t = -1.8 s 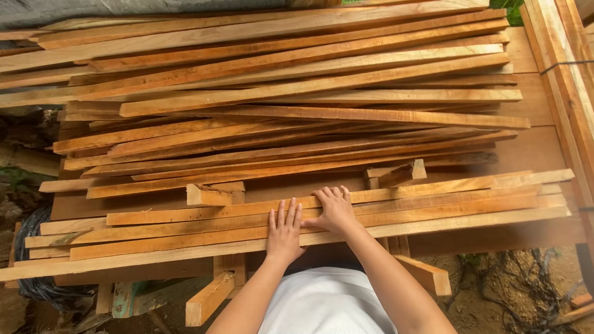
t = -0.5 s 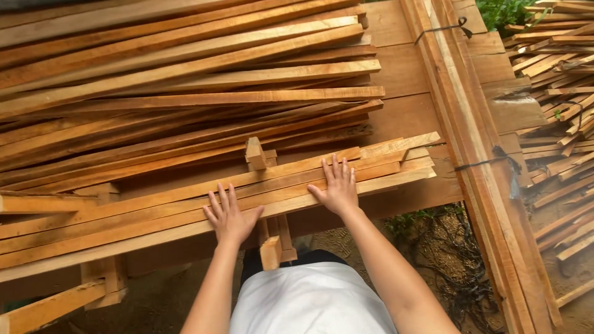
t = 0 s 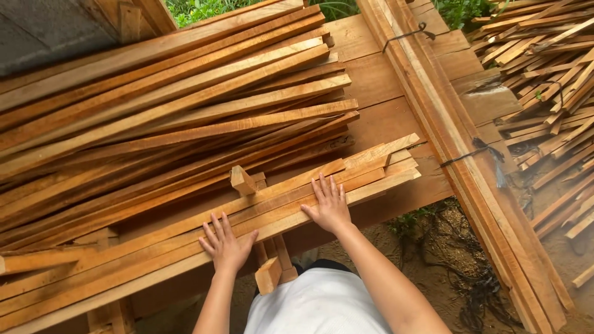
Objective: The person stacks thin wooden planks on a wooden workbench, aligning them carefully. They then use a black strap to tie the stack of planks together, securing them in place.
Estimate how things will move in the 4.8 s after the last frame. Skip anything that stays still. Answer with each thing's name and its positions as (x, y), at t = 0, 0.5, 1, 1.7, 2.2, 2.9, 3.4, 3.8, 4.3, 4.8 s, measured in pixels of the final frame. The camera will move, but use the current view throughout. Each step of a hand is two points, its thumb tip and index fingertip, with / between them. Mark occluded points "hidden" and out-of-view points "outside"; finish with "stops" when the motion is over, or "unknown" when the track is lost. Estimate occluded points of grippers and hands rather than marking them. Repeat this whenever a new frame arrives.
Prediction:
stack of thin wooden planks: (218, 237) (212, 233) (260, 219) (282, 202) (274, 208) (287, 197) (270, 208) (274, 213) (265, 215) (259, 213)
left hand: (257, 232)/(224, 214) (251, 229)/(219, 209) (324, 200)/(304, 182) (367, 185)/(347, 168) (370, 195)/(347, 170) (373, 200)/(355, 165) (372, 200)/(360, 164) (369, 202)/(355, 166) (349, 213)/(335, 176) (354, 210)/(339, 175)
right hand: (301, 207)/(313, 180) (299, 209)/(310, 183) (368, 189)/(366, 165) (382, 175)/(376, 163) (395, 148)/(408, 138) (410, 131)/(407, 132) (391, 153)/(394, 151) (386, 153)/(395, 151) (379, 153)/(380, 164) (370, 159)/(369, 160)

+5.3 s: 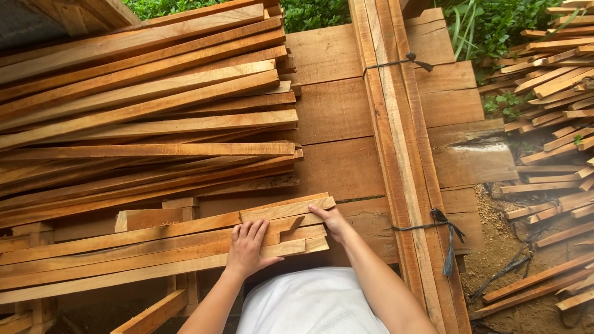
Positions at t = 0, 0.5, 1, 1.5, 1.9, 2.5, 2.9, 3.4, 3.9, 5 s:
stack of thin wooden planks: (172, 249) (172, 249) (174, 252) (173, 248) (176, 244) (179, 245) (177, 244) (180, 242) stops
left hand: (280, 259)/(269, 220) (293, 253)/(281, 215) (293, 256)/(283, 218) (293, 253)/(283, 216) (294, 253)/(284, 215) (295, 254)/(276, 215) (292, 255)/(280, 215) (319, 246)/(308, 207) (321, 246)/(310, 207) (307, 247)/(301, 213)
right hand: (308, 209)/(317, 201) (318, 203)/(340, 191) (326, 203)/(326, 200) (336, 191)/(338, 183) (324, 193)/(334, 198) (325, 203)/(319, 211) (309, 221)/(309, 212) (332, 212)/(336, 204) (335, 211)/(348, 200) (341, 205)/(320, 215)

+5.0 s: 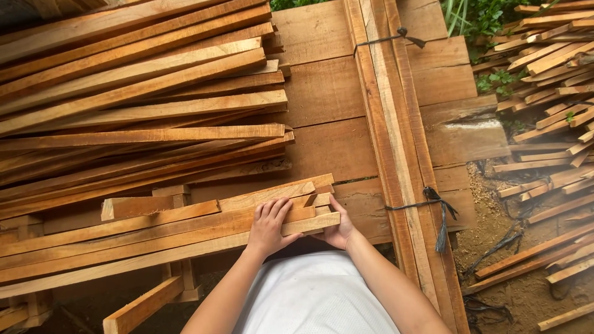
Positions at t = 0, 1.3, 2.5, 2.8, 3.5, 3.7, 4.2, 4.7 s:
stack of thin wooden planks: (172, 236) (185, 239) (181, 246) (184, 244) (174, 238) (173, 240) (178, 239) (185, 239)
left hand: (299, 236)/(292, 202) (311, 240)/(311, 202) (280, 248)/(271, 212) (278, 249)/(269, 214) (279, 247)/(269, 211) (277, 247)/(268, 210) (312, 239)/(311, 214) (307, 236)/(310, 222)
right hand: (333, 193)/(312, 203) (351, 200)/(348, 216) (288, 211)/(313, 202) (342, 215)/(341, 211) (317, 241)/(314, 218) (313, 240)/(314, 219) (338, 234)/(338, 214) (341, 235)/(340, 222)

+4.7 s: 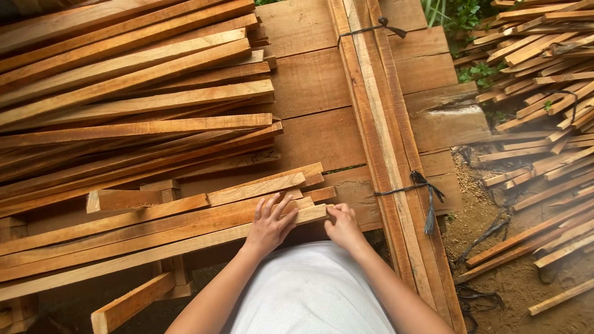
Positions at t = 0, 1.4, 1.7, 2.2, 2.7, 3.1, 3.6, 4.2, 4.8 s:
left hand: (294, 225)/(297, 211) (285, 183)/(275, 181) (282, 180)/(274, 182) (283, 180)/(275, 180) (278, 176)/(272, 181) stops
right hand: (328, 224)/(328, 211) (317, 168)/(317, 167) (316, 168)/(315, 170) (310, 170)/(313, 176) (319, 181)/(318, 191) (330, 179)/(327, 184) (321, 196)/(325, 199) (315, 195)/(317, 198) (316, 198)/(320, 212)

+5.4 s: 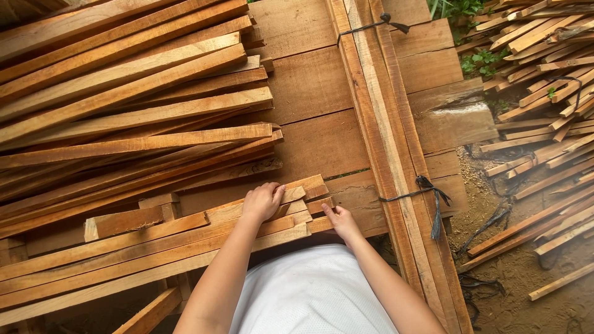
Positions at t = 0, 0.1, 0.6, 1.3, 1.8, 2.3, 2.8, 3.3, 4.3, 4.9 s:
left hand: (282, 187)/(278, 187) (282, 187)/(276, 188) (281, 188)/(277, 189) (284, 193)/(276, 189) (284, 193)/(276, 189) (285, 195)/(278, 188) (305, 234)/(288, 191) (302, 231)/(288, 191) (307, 197)/(303, 186) (315, 190)/(312, 183)
right hand: (323, 207)/(325, 215) (344, 191)/(337, 202) (326, 194)/(321, 205) (318, 197)/(323, 214) (338, 187)/(321, 199) (332, 189)/(325, 202) (341, 177)/(326, 188) (322, 166)/(317, 180) (326, 171)/(312, 171) (318, 174)/(310, 168)

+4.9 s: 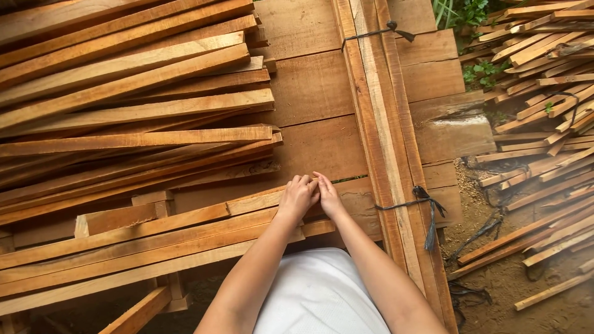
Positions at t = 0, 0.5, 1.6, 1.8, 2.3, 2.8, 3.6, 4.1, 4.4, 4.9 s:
stack of thin wooden planks: (167, 244) (161, 245) (149, 253) (152, 250) (151, 247) (151, 248) (145, 248) (153, 250) stops
left hand: (316, 194)/(314, 187) (278, 202)/(278, 196) (233, 217)/(222, 202) (257, 235)/(247, 212) (265, 253)/(255, 209) (264, 254)/(254, 209) (278, 246)/(273, 207) (295, 250)/(284, 206) (295, 235)/(282, 203) (284, 200)/(278, 190)
right hand: (320, 178)/(312, 172) (314, 177)/(305, 172) (300, 204)/(300, 181) (297, 220)/(295, 204) (294, 219)/(291, 200) (306, 246)/(291, 205) (316, 238)/(308, 201) (333, 203)/(331, 198) (322, 203)/(322, 197) (317, 200)/(322, 199)

